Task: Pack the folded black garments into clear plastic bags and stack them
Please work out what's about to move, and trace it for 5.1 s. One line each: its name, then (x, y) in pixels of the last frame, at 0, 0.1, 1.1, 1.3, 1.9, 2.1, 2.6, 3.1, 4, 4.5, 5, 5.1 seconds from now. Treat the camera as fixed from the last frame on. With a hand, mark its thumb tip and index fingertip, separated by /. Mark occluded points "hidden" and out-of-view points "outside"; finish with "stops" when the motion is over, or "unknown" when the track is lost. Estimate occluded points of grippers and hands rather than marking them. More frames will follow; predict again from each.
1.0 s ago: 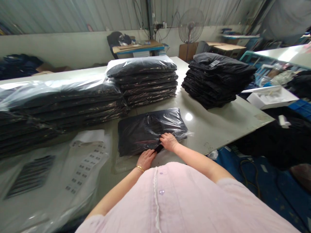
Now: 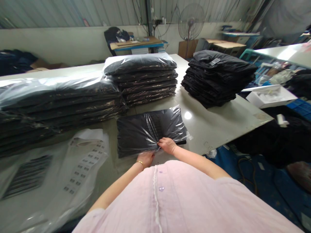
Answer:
left hand: (154, 156)/(156, 151) (155, 159)/(159, 156) (159, 152)/(162, 149) (164, 154)/(162, 148) (159, 151)/(166, 144) (159, 152)/(166, 145) (162, 146)/(162, 148) (162, 140)/(162, 144) (163, 159)/(165, 148) (162, 155)/(165, 152) (162, 156)/(164, 146) (162, 156)/(165, 146)
right hand: (160, 145)/(158, 145) (160, 145)/(158, 144) (193, 142)/(192, 143) (179, 152)/(181, 148) (181, 148)/(175, 145) (189, 148)/(182, 146) (191, 139)/(190, 142) (186, 134)/(189, 136) (186, 137)/(188, 137) (180, 151)/(179, 150) stops

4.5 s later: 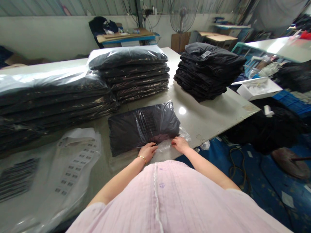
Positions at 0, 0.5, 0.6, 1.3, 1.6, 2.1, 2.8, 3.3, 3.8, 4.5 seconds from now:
left hand: (155, 151)/(159, 148) (155, 152)/(158, 142) (156, 152)/(158, 141) (156, 151)/(158, 142) (156, 151)/(158, 142) (154, 149)/(158, 143) (153, 142)/(155, 142) (153, 148)/(156, 144) (152, 146)/(154, 140) (153, 142)/(152, 144)
right hand: (173, 145)/(172, 144) (172, 147)/(172, 146) (173, 147)/(173, 146) (173, 147)/(172, 146) (174, 152)/(174, 151) (186, 159)/(188, 160) (183, 144)/(183, 135) (187, 137)/(185, 136) (188, 132)/(187, 134) (185, 133)/(185, 131)

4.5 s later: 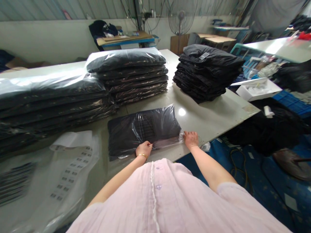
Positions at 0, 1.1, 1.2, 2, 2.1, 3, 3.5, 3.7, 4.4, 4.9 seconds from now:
black garment in clear plastic bag: (144, 131) (144, 130) (144, 130) (145, 131) (145, 130) (146, 128) (148, 125) stops
left hand: (152, 145)/(151, 146) (158, 145)/(159, 142) (156, 146)/(160, 141) (142, 156)/(146, 156) (142, 155)/(145, 155) (143, 148)/(144, 150) (148, 142)/(149, 142) (147, 149)/(149, 145) (130, 157)/(132, 157) (129, 152)/(128, 155)
right hand: (185, 135)/(185, 133) (178, 134)/(175, 127) (178, 134)/(175, 127) (178, 134)/(176, 126) (179, 134)/(177, 126) (168, 141)/(164, 132) (163, 141)/(159, 133) stops

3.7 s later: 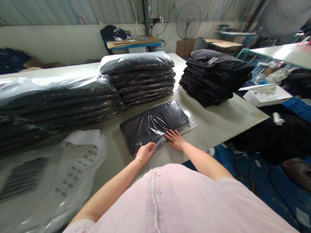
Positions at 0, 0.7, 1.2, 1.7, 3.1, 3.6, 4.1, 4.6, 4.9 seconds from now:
left hand: (153, 151)/(155, 146) (136, 157)/(138, 157) (135, 152)/(134, 155) (135, 153)/(134, 156) (133, 154)/(130, 158) (141, 150)/(142, 142) (104, 153)/(105, 154) (129, 148)/(129, 141) (143, 156)/(141, 145)
right hand: (168, 143)/(165, 135) (168, 143)/(164, 135) (168, 143)/(165, 135) (159, 139)/(158, 138) unknown

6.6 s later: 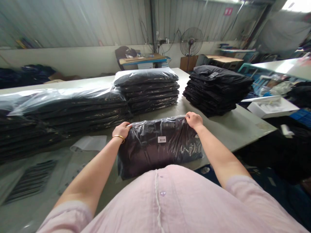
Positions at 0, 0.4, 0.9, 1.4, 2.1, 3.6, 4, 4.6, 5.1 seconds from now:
black garment in clear plastic bag: (159, 145) (158, 143) (159, 143) (159, 143) (157, 144) (148, 153) (113, 152) (21, 104) (60, 98)
left hand: (131, 125)/(129, 124) (146, 140)/(143, 132) (148, 148)/(146, 139) (149, 148)/(146, 140) (132, 147)/(127, 141) (119, 169)/(119, 155) (73, 171)/(70, 155) outside (34, 119)/(19, 107)
right hand: (186, 116)/(187, 116) (173, 133)/(174, 128) unknown

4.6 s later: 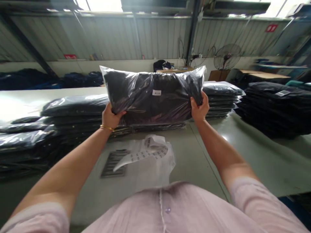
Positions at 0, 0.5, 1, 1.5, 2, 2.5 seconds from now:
black garment in clear plastic bag: (155, 98) (152, 99) (153, 98) (148, 96) stops
left hand: (127, 111)/(117, 101) (136, 109)/(127, 99) (137, 113)/(131, 100) (159, 157)/(161, 148) (188, 165)/(187, 153) (189, 169)/(190, 158)
right hand: (193, 98)/(202, 89) (176, 99)/(179, 95) (179, 104)/(183, 97) (197, 143)/(198, 138) (221, 163)/(217, 152) (222, 166)/(218, 155)

